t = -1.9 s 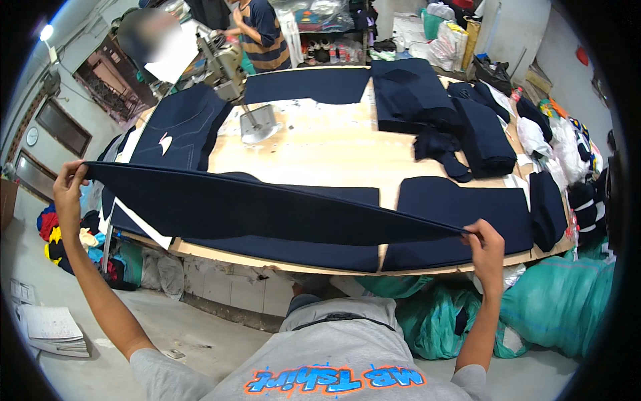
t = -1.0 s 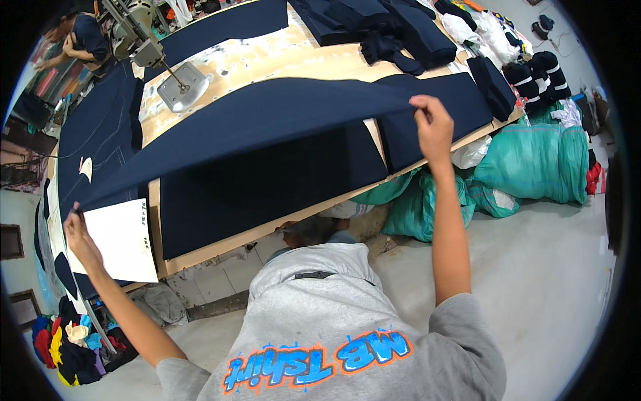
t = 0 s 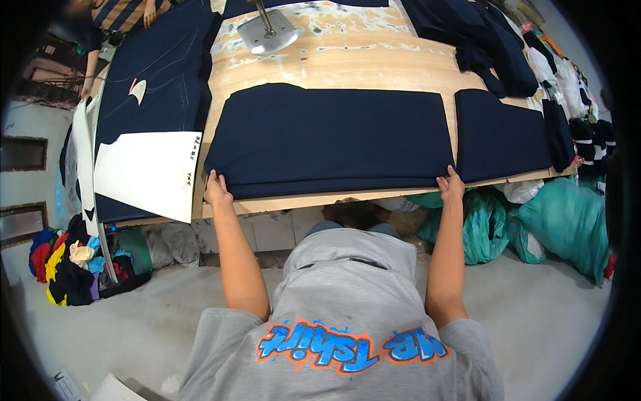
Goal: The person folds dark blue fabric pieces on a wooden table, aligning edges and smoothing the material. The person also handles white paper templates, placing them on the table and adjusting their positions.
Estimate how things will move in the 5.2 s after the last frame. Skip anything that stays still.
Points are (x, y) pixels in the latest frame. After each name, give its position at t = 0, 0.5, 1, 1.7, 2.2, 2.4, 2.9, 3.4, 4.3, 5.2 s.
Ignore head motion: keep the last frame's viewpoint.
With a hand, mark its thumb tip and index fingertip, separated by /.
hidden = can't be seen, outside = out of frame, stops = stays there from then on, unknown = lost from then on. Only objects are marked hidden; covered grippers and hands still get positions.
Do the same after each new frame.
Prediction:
left hand: (213, 168)/(217, 171) (202, 185)/(206, 189) (202, 185)/(206, 189) (198, 187)/(204, 189) (207, 191)/(214, 195) (209, 190)/(214, 195) (215, 192)/(214, 197) (315, 160)/(306, 144) (319, 166)/(308, 146) (269, 153)/(258, 135)
right hand: (450, 166)/(448, 169) (455, 168)/(454, 173) (456, 173)/(456, 177) (455, 175)/(456, 180) (454, 177)/(457, 181) (455, 177)/(459, 180) (458, 178)/(461, 180) (422, 152)/(427, 140) (430, 159)/(445, 146) (447, 170)/(458, 162)

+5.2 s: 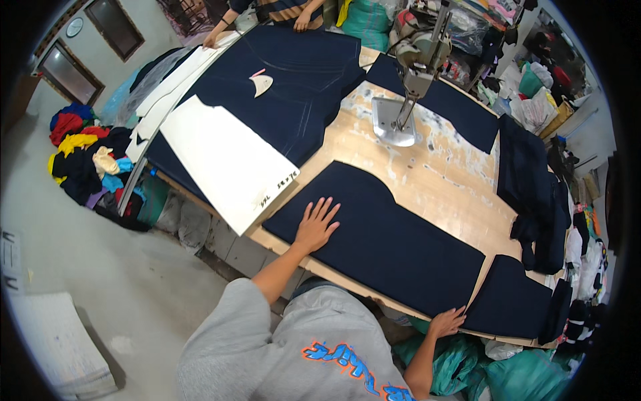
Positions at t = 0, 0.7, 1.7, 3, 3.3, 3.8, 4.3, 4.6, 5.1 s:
large white paper template: (225, 160) (228, 155) (257, 175) (411, 270) (434, 322) (416, 333) (543, 255) (421, 261) (381, 227)
left hand: (337, 224)/(338, 204) (269, 223)/(265, 217) (305, 236)/(316, 231) (386, 312)/(405, 304) (392, 350)/(400, 361) (400, 350)/(392, 370) (401, 310)/(423, 316) (399, 295)/(411, 290) (354, 272)/(360, 260)
right hand: (453, 309)/(465, 307) (392, 264)/(404, 253) (325, 226)/(310, 206) (511, 335)/(517, 335) (516, 336)/(518, 336) (525, 323)/(522, 326) (528, 314)/(521, 320) (506, 297)/(500, 304) (456, 303)/(450, 312)

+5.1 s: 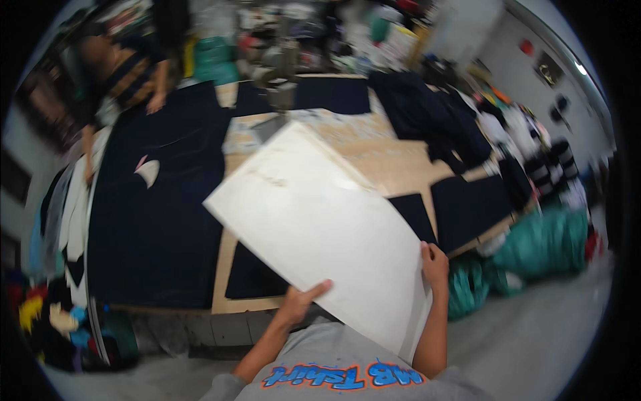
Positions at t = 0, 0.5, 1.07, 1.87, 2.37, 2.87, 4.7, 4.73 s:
large white paper template: (325, 236) (324, 248) (429, 218) (509, 200) (441, 129) (245, 239) (345, 245) (346, 244)
left hand: (330, 283)/(327, 271) (317, 285)/(313, 270) (413, 253)/(417, 245) (440, 283)/(434, 234) (391, 232)/(364, 200) (286, 211)/(302, 206) (290, 288)/(287, 290) (290, 288)/(287, 290)
right hand: (428, 245)/(429, 255) (407, 322)/(397, 328) (522, 307)/(516, 288) unknown

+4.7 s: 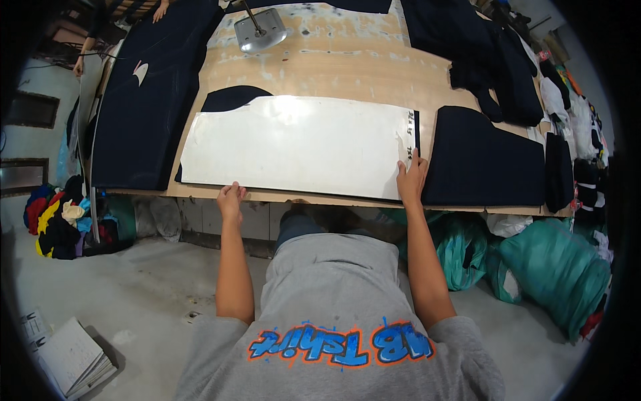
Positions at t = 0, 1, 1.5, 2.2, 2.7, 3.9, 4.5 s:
large white paper template: (301, 145) (300, 147) (305, 147) (303, 169) (291, 156) (280, 148) (298, 148)
left hand: (235, 181)/(236, 184) (235, 182)/(237, 185) (235, 189)/(236, 194) (231, 204)/(232, 211) (234, 206)/(235, 213) (259, 187)/(260, 192) (256, 189)/(257, 192)
right hand: (401, 162)/(416, 149) (396, 177)/(404, 162) (401, 183)/(406, 165) (399, 181)/(419, 169) (309, 118)/(309, 103) (312, 111)/(308, 97) (329, 125)/(331, 108)

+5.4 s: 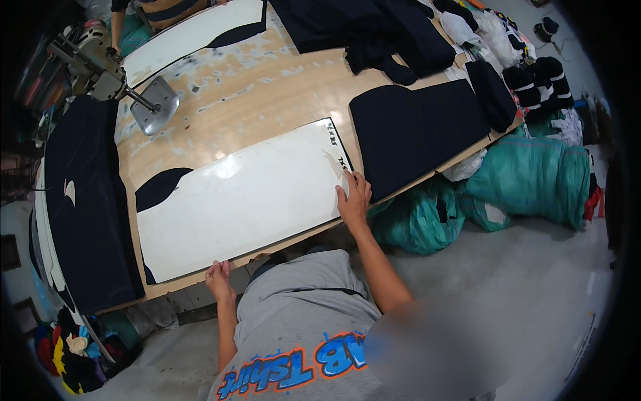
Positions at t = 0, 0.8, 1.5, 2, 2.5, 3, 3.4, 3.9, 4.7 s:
left hand: (213, 260)/(216, 264) (221, 263)/(224, 266) (223, 260)/(227, 262) (224, 256)/(229, 257) (222, 252)/(236, 253) (229, 250)/(239, 252) (227, 249)/(236, 252) (226, 248)/(233, 252) (189, 265)/(189, 268)
right hand: (339, 189)/(348, 172) (347, 189)/(351, 172) (351, 186)/(354, 169) (351, 181)/(354, 165) (352, 184)/(361, 169) (375, 209)/(377, 197) (362, 203)/(366, 193) (356, 201)/(362, 194) (368, 193)/(373, 186)

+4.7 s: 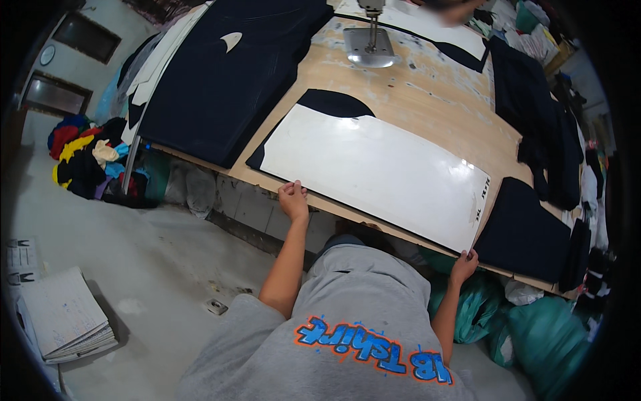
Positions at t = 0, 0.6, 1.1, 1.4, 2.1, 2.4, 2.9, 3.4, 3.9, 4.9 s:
large white paper template: (376, 175) (376, 174) (391, 179) (389, 174) (389, 174) (389, 174) (389, 174) (389, 174) (389, 174) (374, 174)
left hand: (297, 181)/(293, 184) (296, 183)/(292, 185) (284, 175)/(283, 179) (298, 167)/(291, 163) (466, 210)/(470, 191) (463, 209)/(467, 189) (464, 210)/(470, 191) (460, 210)/(465, 188) (313, 158)/(305, 140) (279, 144)/(271, 139)
right hand: (465, 251)/(471, 249) (463, 252)/(467, 248) (457, 252)/(465, 249) (453, 262)/(461, 258) (426, 303)/(426, 297) (420, 313)/(420, 306) (401, 309)/(400, 304) (423, 316)/(421, 312) (468, 268)/(467, 262) (473, 253)/(483, 248)

